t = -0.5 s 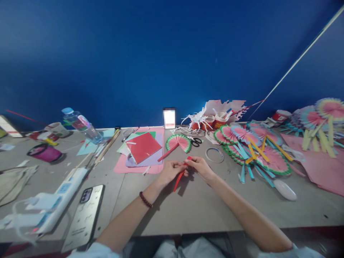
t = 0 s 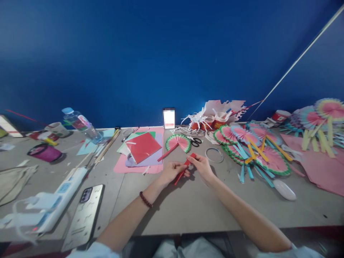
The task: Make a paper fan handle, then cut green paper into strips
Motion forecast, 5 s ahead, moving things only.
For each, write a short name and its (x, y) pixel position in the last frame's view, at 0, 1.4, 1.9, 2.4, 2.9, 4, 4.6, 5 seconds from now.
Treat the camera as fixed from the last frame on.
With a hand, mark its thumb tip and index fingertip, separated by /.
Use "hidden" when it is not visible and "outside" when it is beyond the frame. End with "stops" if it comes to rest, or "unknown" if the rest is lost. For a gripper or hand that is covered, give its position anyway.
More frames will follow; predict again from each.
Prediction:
folded red paper strip: (185, 168) (187, 164) (187, 164) (187, 163) (190, 160) (193, 159) (187, 156) (185, 157)
left hand: (189, 165)/(188, 169) (188, 164)/(188, 170) (189, 165)/(187, 170) (189, 165)/(187, 169) (188, 164)/(188, 169) (186, 161)/(185, 165) (181, 156)/(181, 161) (182, 158)/(182, 158)
right hand: (187, 156)/(190, 162) (187, 155)/(191, 162) (187, 156)/(191, 163) (184, 161)/(186, 168) (186, 156)/(189, 162) (185, 159)/(186, 162) (192, 151)/(194, 155) (190, 154)/(190, 154)

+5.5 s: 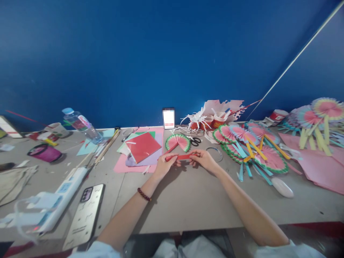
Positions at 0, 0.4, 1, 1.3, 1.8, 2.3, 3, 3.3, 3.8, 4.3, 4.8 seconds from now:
folded red paper strip: (182, 157) (183, 157) (183, 158) (179, 171) (178, 178) (178, 175) (178, 177) stops
left hand: (179, 155)/(179, 155) (180, 156)/(181, 155) (174, 154)/(179, 156) (179, 157)/(183, 163) (186, 170)/(186, 168) (186, 168)/(186, 166) (186, 169)/(186, 167) stops
right hand: (188, 156)/(189, 155) (190, 155)/(190, 155) (196, 156)/(192, 157) (192, 164)/(188, 165) (189, 166)/(184, 165) (189, 160)/(187, 161) (186, 161)/(186, 163) (186, 161)/(186, 163) (185, 161)/(186, 163) (185, 160)/(186, 163) (183, 164)/(186, 166)

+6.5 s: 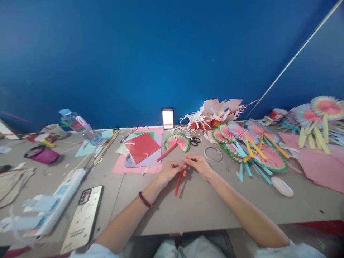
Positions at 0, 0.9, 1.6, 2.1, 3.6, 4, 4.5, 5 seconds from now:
folded red paper strip: (181, 178) (182, 172) (182, 170) (182, 169) (186, 164) (185, 163) (186, 161) (187, 160)
right hand: (183, 160)/(184, 164) (187, 154)/(186, 158) (185, 158)/(184, 163) (189, 154)/(186, 158) (188, 153)/(191, 160) (188, 153)/(191, 161) (184, 158)/(186, 162) (186, 155)/(188, 161)

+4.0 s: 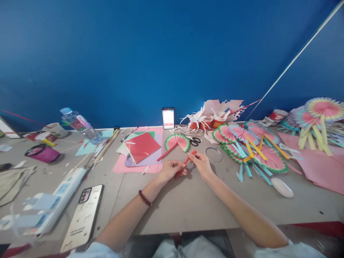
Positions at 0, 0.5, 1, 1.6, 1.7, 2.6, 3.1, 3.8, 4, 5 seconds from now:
folded red paper strip: (185, 163) (186, 161) (188, 160) (187, 160) (188, 160) (191, 157) (192, 156) (184, 157) (182, 159) (189, 174)
left hand: (188, 165)/(186, 168) (187, 163)/(187, 167) (187, 162)/(186, 167) (187, 163)/(185, 167) (187, 163)/(186, 167) (185, 159)/(185, 166) (184, 158)/(185, 165) (183, 158)/(181, 157) (184, 160)/(183, 158) (182, 158)/(180, 164)
right hand: (188, 153)/(191, 161) (184, 158)/(186, 162) (186, 155)/(188, 161) (183, 160)/(183, 163) (182, 160)/(184, 163) (185, 156)/(187, 160) (188, 154)/(189, 160) (197, 148)/(203, 141) (186, 158)/(186, 152) (182, 160)/(183, 162)

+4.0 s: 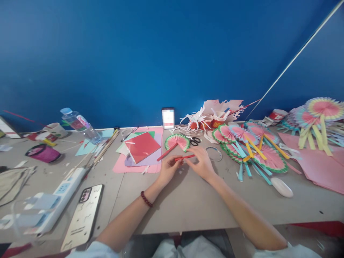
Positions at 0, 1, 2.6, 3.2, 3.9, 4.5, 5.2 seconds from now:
folded red paper strip: (182, 158) (189, 174) (188, 173) (188, 172) (187, 171) (183, 170) (183, 169)
right hand: (186, 157)/(186, 152) (182, 160)/(182, 162) (182, 166)/(179, 168) (178, 164)/(180, 169) (178, 163)/(179, 169) (175, 166)/(177, 169) (175, 165)/(177, 170)

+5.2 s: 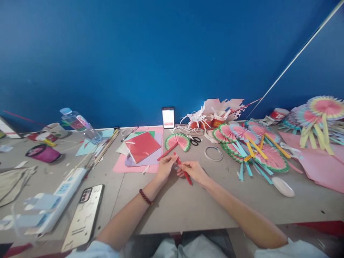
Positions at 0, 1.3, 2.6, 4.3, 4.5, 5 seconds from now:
thin roll of tape: (213, 153) (213, 153) (212, 153) (185, 155) stops
left hand: (179, 156)/(177, 163) (170, 151)/(171, 156) (176, 154)/(175, 161) (179, 158)/(179, 161) (179, 156)/(178, 160) (180, 158)/(179, 163)
right hand: (175, 165)/(177, 170) (175, 171)/(175, 171) (210, 157)/(208, 153) unknown

